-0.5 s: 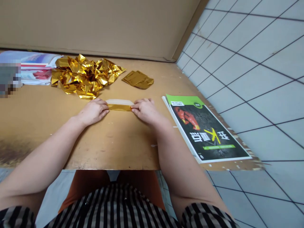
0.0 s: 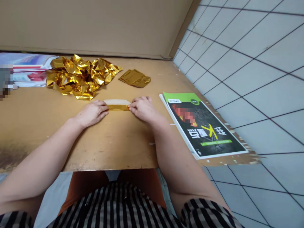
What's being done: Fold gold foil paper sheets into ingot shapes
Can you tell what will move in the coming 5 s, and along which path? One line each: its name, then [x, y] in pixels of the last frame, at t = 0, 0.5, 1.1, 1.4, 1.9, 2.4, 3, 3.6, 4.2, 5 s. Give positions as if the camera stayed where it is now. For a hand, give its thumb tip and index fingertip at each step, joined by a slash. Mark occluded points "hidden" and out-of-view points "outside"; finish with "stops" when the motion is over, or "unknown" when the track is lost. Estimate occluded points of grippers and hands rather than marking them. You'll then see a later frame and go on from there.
right hand: [130, 107]/[127, 112] [125, 104]/[125, 106] [128, 104]/[125, 104] [125, 104]/[116, 105] [127, 107]/[117, 108] [131, 106]/[123, 108] [132, 105]/[124, 107] [123, 108]/[115, 107] [110, 115]/[109, 114] [114, 113]/[109, 112]

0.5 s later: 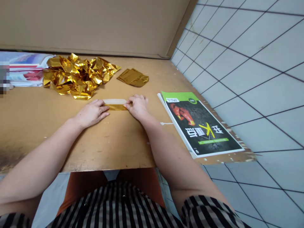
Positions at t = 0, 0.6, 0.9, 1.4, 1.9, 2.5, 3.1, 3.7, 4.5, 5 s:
left hand: [109, 113]/[110, 109] [108, 112]/[110, 108] [110, 113]/[111, 107] [110, 113]/[111, 107] [103, 111]/[105, 108] [101, 108]/[103, 108] [102, 108]/[104, 109] [108, 110]/[109, 112] [104, 111]/[106, 107] [103, 110]/[105, 107]
right hand: [124, 104]/[124, 106] [127, 104]/[123, 104] [123, 104]/[115, 105] [126, 106]/[116, 107] [129, 105]/[122, 108] [130, 105]/[122, 107] [121, 107]/[113, 107] [109, 115]/[108, 114] [113, 112]/[108, 111] [114, 114]/[109, 117]

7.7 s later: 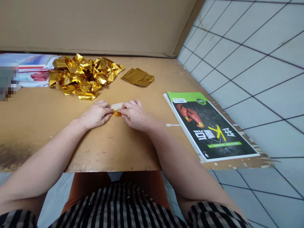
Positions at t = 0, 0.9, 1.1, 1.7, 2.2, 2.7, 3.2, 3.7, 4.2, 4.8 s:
gold foil paper sheet: [117, 110] [119, 111] [121, 111] [123, 111] [124, 111] [122, 111] [122, 111] [120, 111] stops
left hand: [111, 114]/[114, 114] [111, 112]/[112, 115] [111, 112]/[112, 115] [112, 113]/[113, 113] [113, 113]/[116, 114] [119, 125]/[121, 113] [120, 127]/[122, 113] [120, 128]/[123, 115] stops
right hand: [122, 114]/[117, 116] [127, 112]/[122, 116] [130, 112]/[125, 113] [136, 110]/[131, 110] [135, 111]/[129, 109] [135, 119]/[129, 115] [136, 114]/[129, 116] [130, 109]/[127, 113] [126, 108]/[127, 110] [124, 109]/[127, 110]

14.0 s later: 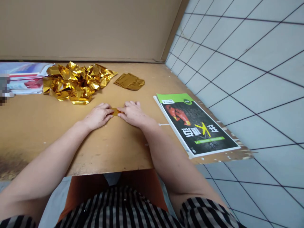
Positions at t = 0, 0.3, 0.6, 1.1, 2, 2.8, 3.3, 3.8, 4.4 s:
gold foil paper sheet: [116, 112] [116, 111] [117, 112] [116, 111] [113, 113] [113, 113] [113, 113] [112, 106] [112, 110]
left hand: [112, 115]/[115, 114] [114, 116]/[115, 111] [116, 118]/[116, 112] [112, 113]/[111, 115] [106, 110]/[105, 112] [104, 111]/[102, 111] [104, 114]/[104, 111] [100, 105]/[103, 108] [105, 113]/[102, 116]
right hand: [117, 113]/[116, 112] [120, 113]/[119, 113] [120, 113]/[119, 112] [121, 112]/[119, 112] [119, 109]/[119, 113] [123, 112]/[122, 111] [122, 109]/[118, 106] [122, 106]/[120, 109] [122, 112]/[120, 116]

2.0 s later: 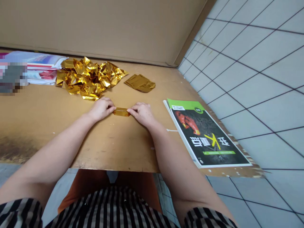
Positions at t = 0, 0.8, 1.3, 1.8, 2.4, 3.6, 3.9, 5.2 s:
gold foil paper sheet: [122, 112] [121, 113] [121, 112] [122, 105] [121, 109] [121, 108] [121, 109] [125, 110]
left hand: [115, 108]/[113, 110] [112, 109]/[110, 108] [113, 112]/[112, 109] [110, 103]/[112, 106] [113, 111]/[110, 114] [119, 112]/[111, 112] [118, 112]/[110, 111] [117, 114]/[121, 111]
right hand: [128, 109]/[127, 113] [131, 112]/[130, 112] [131, 109]/[127, 106] [132, 106]/[129, 109] [130, 113]/[128, 116] [123, 111]/[126, 112] [125, 112]/[126, 112] [133, 112]/[129, 113]

